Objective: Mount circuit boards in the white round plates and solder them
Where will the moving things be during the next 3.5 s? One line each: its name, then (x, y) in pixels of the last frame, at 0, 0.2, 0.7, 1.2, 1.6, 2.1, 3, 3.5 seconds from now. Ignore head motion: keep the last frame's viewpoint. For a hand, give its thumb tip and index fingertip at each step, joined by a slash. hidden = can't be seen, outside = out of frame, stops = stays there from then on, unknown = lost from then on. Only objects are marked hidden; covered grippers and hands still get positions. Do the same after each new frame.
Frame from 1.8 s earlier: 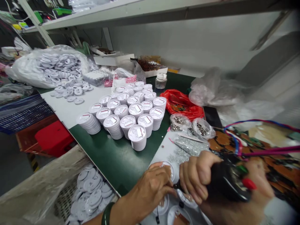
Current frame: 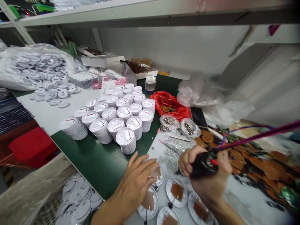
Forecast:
black electric screwdriver with red button: (200, 166) (191, 161) (212, 171) (197, 185) (173, 200) (162, 213) (216, 166) (195, 162)
left hand: (150, 177)/(159, 167) (155, 170)/(163, 161) (172, 180)/(171, 180) (161, 194)/(159, 199) (144, 217)/(152, 210) (145, 208)/(150, 211) (163, 178)/(168, 171) (159, 167)/(168, 167)
right hand: (224, 150)/(194, 165) (206, 147)/(183, 162) (243, 154)/(204, 174) (221, 159)/(187, 190) (184, 177)/(158, 207) (169, 196)/outside (241, 149)/(206, 165) (210, 147)/(184, 162)

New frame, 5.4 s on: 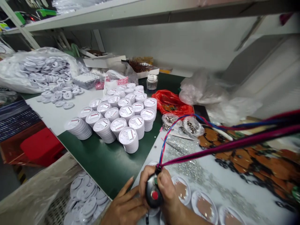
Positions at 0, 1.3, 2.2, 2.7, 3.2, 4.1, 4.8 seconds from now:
black electric screwdriver with red button: (154, 191) (215, 170) outside hidden outside outside outside
left hand: (144, 209)/(153, 209) (172, 180)/(171, 182) (181, 224)/outside outside outside outside outside
right hand: (156, 175)/(149, 200) (246, 151)/(203, 171) unknown

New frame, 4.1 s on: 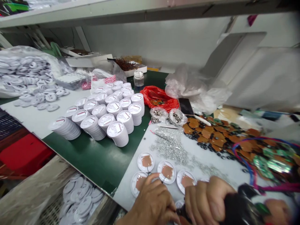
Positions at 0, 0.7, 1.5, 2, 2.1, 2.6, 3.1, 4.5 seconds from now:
black electric screwdriver with red button: (234, 211) (242, 212) (199, 194) (190, 191) (188, 193) (223, 182) (203, 157) (192, 201)
left hand: (186, 215)/(171, 209) (182, 210)/(172, 208) (165, 215)/(165, 210) (164, 215)/(166, 214) (163, 213)/(167, 214) (163, 209)/(164, 212) (159, 198)/(165, 193) (161, 210)/(162, 210)
right hand: (255, 211)/(230, 211) (272, 213)/(231, 213) (223, 181)/(186, 196) (208, 178)/(176, 194) (203, 177)/(174, 196) (254, 167)/(202, 182) (222, 142)/(193, 156) (206, 182)/(177, 204)

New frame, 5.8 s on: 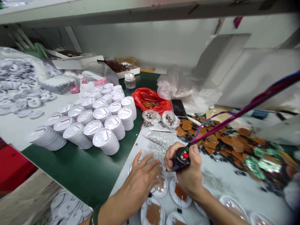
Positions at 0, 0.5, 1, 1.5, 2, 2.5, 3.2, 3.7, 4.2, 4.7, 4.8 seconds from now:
black electric screwdriver with red button: (180, 159) (208, 173) (227, 187) (205, 188) (185, 199) (165, 204) (194, 166) (228, 190) (245, 202) outside outside
left hand: (157, 178)/(165, 171) (170, 183)/(170, 182) (165, 183)/(169, 185) (164, 190)/(165, 192) (151, 219)/(155, 217) (152, 224)/(157, 224) (152, 219)/(155, 224) (177, 194)/(178, 190) (186, 203)/(178, 206) outside outside
right hand: (193, 144)/(172, 159) (241, 151)/(198, 176) (276, 158)/(215, 188) (238, 158)/(193, 190) (205, 174)/(172, 203) (171, 181)/(150, 212) (208, 148)/(184, 164) (275, 168)/(217, 193) (289, 174)/(236, 207) (275, 211)/outside (259, 211)/outside

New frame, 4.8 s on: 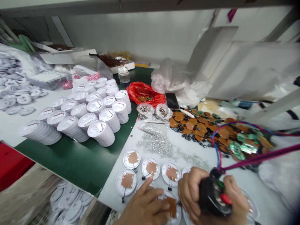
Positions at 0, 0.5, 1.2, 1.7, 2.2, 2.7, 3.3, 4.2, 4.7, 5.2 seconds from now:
black electric screwdriver with red button: (212, 196) (205, 202) (186, 147) (213, 161) (233, 179) (212, 210) (234, 205) (228, 169) (252, 184) (245, 189)
left hand: (172, 214)/(169, 216) (172, 209)/(168, 216) (164, 205)/(166, 203) (172, 173)/(171, 175) (174, 187)/(176, 190) (171, 211)/(168, 215) (172, 208)/(169, 215) (177, 175)/(177, 178) (178, 185)/(176, 184) (175, 187)/(177, 190)
right hand: (227, 175)/(200, 198) (216, 183)/(187, 211) (199, 132)/(179, 146) (251, 139)/(202, 165) (273, 155)/(227, 189) (234, 198)/(195, 219) (243, 197)/(209, 219) (277, 151)/(218, 173) outside/(238, 186) (299, 163)/(233, 193)

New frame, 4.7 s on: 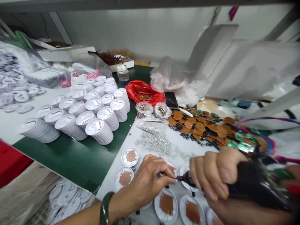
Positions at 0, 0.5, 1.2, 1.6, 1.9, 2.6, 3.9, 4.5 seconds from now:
black electric screwdriver with red button: (246, 181) (240, 186) (194, 187) (182, 195) (229, 180) (198, 148) hidden outside
left hand: (175, 182)/(173, 182) (172, 185)/(174, 187) (166, 208)/(163, 212) (165, 208)/(166, 213) (162, 203)/(163, 210) (168, 166)/(175, 169) (203, 197)/(202, 199) outside
right hand: outside/(233, 184) (293, 160)/(227, 189) (209, 169)/(178, 192) (185, 178)/(165, 210) (271, 171)/(208, 184) (218, 135)/(192, 148) unknown

